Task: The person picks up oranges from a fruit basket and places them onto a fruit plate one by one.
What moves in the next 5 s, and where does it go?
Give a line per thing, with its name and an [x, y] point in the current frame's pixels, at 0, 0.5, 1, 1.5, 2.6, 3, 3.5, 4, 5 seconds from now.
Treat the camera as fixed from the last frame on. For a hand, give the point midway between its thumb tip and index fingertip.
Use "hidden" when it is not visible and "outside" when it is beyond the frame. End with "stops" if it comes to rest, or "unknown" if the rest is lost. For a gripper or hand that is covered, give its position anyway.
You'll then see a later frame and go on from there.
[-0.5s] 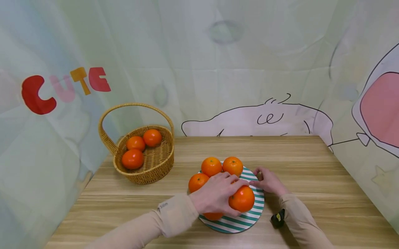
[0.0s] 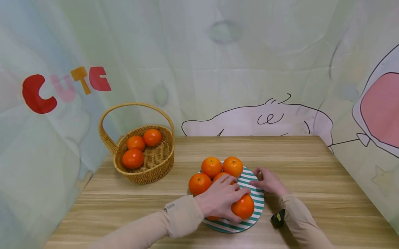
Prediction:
left hand: [237, 203] [238, 205] [238, 206] [238, 205] [235, 205] [236, 204] [212, 163] [143, 133] [134, 145]

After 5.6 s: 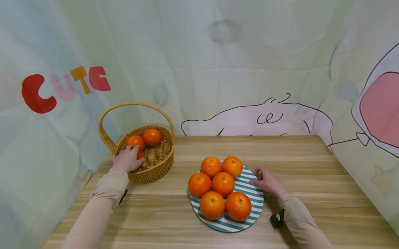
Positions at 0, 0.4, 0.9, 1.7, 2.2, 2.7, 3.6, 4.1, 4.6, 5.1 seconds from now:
orange: [133, 158] [136, 160] [138, 162] [143, 146] [150, 142] [158, 144] [166, 141] [171, 142] [170, 143] [169, 145]
left hand: [136, 152] [136, 157] [138, 160] [144, 143] [151, 139] [159, 142] [166, 136] [169, 138] [169, 139] [168, 142]

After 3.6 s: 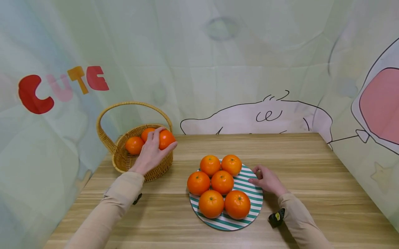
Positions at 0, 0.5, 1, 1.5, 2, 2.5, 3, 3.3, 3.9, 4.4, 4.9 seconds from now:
orange: [164, 140] [169, 142] [168, 142] [167, 144] [170, 147] [179, 149] [195, 154] [206, 154] [223, 159] [235, 163] [246, 177]
left hand: [164, 135] [168, 137] [167, 138] [166, 141] [169, 145] [179, 148] [196, 154] [204, 154] [220, 158] [232, 164] [242, 176]
right hand: [242, 176] [243, 176] [242, 176] [242, 176] [243, 176] [243, 176] [244, 176] [247, 179] [249, 182] stops

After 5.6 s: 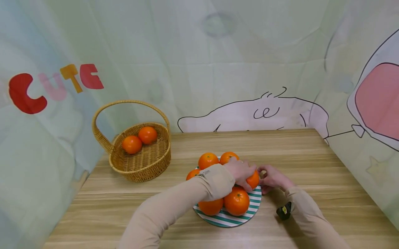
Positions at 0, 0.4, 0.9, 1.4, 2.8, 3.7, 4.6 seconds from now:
orange: [147, 135] [147, 135] [147, 135] [147, 135] [148, 134] [149, 140] [153, 142]
left hand: [244, 179] [246, 181] [247, 176] [169, 138] [150, 135] [148, 139] [152, 139]

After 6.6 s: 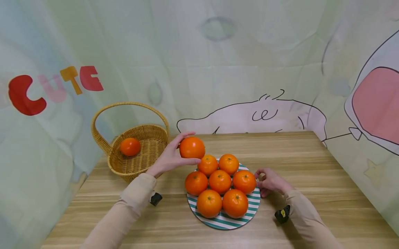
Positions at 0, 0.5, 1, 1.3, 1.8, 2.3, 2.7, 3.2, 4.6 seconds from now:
orange: [192, 149] [200, 152] [213, 155] [216, 156] [218, 158] stops
left hand: [190, 146] [197, 149] [209, 152] [212, 153] [214, 155] [216, 155] [215, 155] [215, 154] [125, 140]

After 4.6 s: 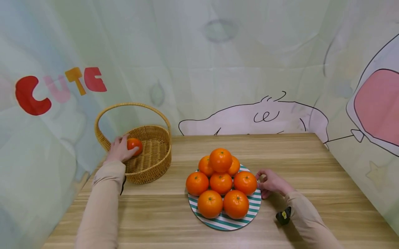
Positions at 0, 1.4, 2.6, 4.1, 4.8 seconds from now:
orange: [133, 147] [132, 155] [139, 144] [163, 141] [194, 155]
left hand: [128, 140] [132, 154] [138, 141] [161, 138] [192, 156]

